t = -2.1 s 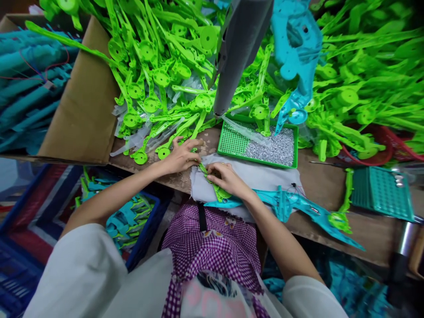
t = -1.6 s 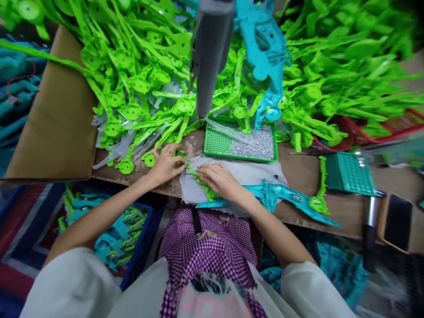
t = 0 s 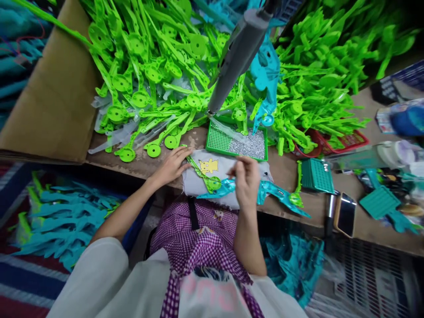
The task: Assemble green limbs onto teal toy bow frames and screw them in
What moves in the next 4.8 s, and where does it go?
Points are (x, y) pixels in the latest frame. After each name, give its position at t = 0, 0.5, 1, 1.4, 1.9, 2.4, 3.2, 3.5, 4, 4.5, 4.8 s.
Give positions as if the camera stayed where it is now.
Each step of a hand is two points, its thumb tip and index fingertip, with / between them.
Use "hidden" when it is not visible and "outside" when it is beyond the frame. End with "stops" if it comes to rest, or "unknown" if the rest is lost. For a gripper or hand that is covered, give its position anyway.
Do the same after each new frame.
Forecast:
small metal pick tool: (232, 170) hidden hidden hidden (196, 154) (194, 154) (191, 152) stops
green plastic bow limb: (201, 172) (195, 169) (194, 166) (194, 166) (195, 167) (201, 174) stops
left hand: (190, 164)/(193, 151) (188, 161)/(194, 156) (187, 161)/(194, 158) (188, 162)/(194, 156) (187, 159)/(188, 159) (188, 162)/(190, 161) (183, 159)/(188, 155) (183, 160)/(189, 155) (182, 164)/(190, 161) (182, 164)/(189, 160) (182, 164)/(188, 157)
right hand: (240, 164)/(236, 158) (195, 169)/(192, 166) (192, 171)/(189, 167) (196, 169)/(191, 165) (197, 163)/(197, 158) (194, 157)/(195, 164) stops

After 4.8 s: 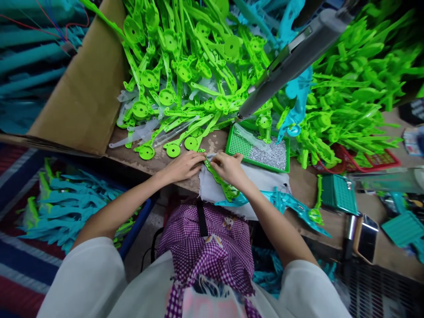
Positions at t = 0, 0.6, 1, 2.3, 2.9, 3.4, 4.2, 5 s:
small metal pick tool: (210, 157) (212, 156) (212, 156) (215, 157) (211, 157) (208, 159) (212, 156) (241, 174)

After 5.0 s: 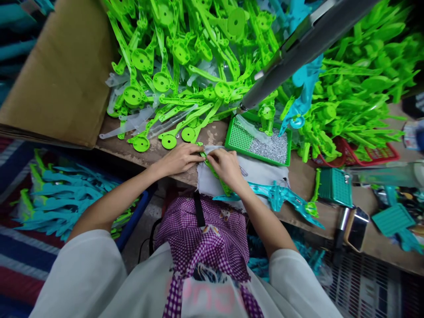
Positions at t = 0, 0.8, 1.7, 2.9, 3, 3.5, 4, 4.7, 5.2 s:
green plastic bow limb: (215, 174) (217, 172) (217, 174) (210, 165) (210, 164) (215, 173) (217, 174) (214, 173) (217, 174)
left hand: (197, 161)/(205, 160) (199, 161)/(205, 160) (205, 157)/(207, 156) (205, 158)/(206, 158) (206, 158)/(205, 158) (206, 159)/(205, 157) (202, 161)/(210, 169) (200, 160)/(208, 168) (200, 161)/(207, 169)
right hand: (209, 156)/(208, 159) (209, 158)/(207, 160) (211, 158)/(211, 162) (212, 167)/(208, 169) (213, 168)/(208, 169) (220, 169)/(214, 170) (220, 169)/(219, 172) (217, 175)/(220, 176) (218, 176)/(221, 175)

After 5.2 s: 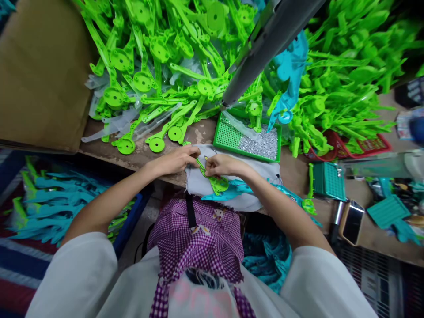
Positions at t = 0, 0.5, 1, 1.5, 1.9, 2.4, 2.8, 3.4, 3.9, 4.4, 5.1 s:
left hand: (188, 161)/(196, 169) (191, 161)/(197, 169) (192, 163)/(197, 168) (192, 163)/(197, 167) (191, 165)/(198, 167) (205, 182)/(210, 177) (208, 183)/(213, 181) (208, 182)/(214, 180) (207, 181)/(214, 180) (208, 181)/(213, 180) (199, 173)/(203, 170)
right hand: (206, 175)/(209, 174) (208, 173)/(208, 174) (213, 177)/(212, 180) (212, 188)/(210, 183) (221, 188)/(217, 182) (221, 189)/(217, 182) (222, 183)/(218, 182) (220, 178)/(221, 182) (231, 192)/(227, 184) (232, 193)/(228, 183) (242, 195)/(239, 187)

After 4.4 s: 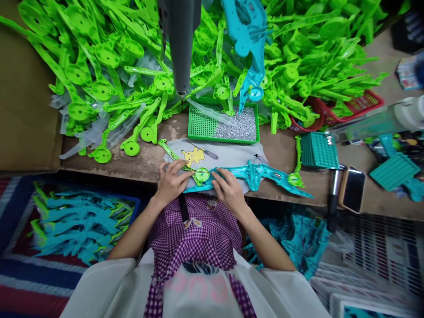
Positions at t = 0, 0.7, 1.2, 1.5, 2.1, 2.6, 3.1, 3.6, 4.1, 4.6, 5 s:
translucent plastic strip: (213, 115) (213, 115) (213, 115) (209, 112) (177, 185) (167, 167) (175, 165) (178, 168) (180, 170) (179, 167) (182, 170)
left hand: (188, 176)/(194, 174) (175, 169)/(179, 166) (150, 121)/(147, 113) (174, 170)/(173, 168) (181, 196)/(179, 179) (171, 166)/(159, 154) (181, 166)/(165, 149) (179, 168)/(161, 147) stops
right hand: (213, 183)/(208, 173) (222, 183)/(218, 175) (219, 177)/(215, 168) (219, 119)/(217, 118) (195, 194)/(198, 188) (205, 183)/(201, 170) (204, 182)/(199, 170) (204, 182)/(195, 175) stops

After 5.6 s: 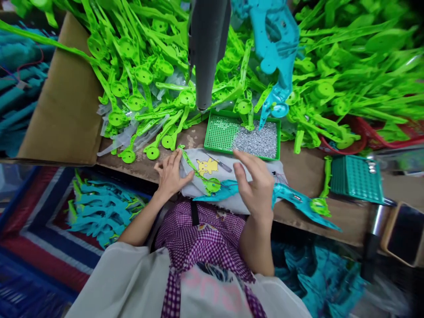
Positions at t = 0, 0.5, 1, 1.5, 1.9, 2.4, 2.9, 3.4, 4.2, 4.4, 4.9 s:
left hand: (192, 170)/(181, 151) (194, 170)/(181, 149) (195, 170)/(182, 150) (194, 172)/(184, 154) (192, 171)/(184, 152) (191, 170)/(184, 153) (182, 154)/(182, 144) (183, 151)/(179, 145) (181, 148)/(179, 149) (182, 147)/(179, 148) (185, 160)/(182, 147)
right hand: (236, 168)/(231, 145) (222, 184)/(216, 177) (205, 190)/(206, 185) (203, 184)/(205, 187) (204, 183)/(206, 186) (203, 184)/(205, 186) (203, 183)/(203, 180) (203, 186)/(202, 180) (204, 186)/(203, 180) (203, 186)/(202, 181) (209, 184)/(201, 178)

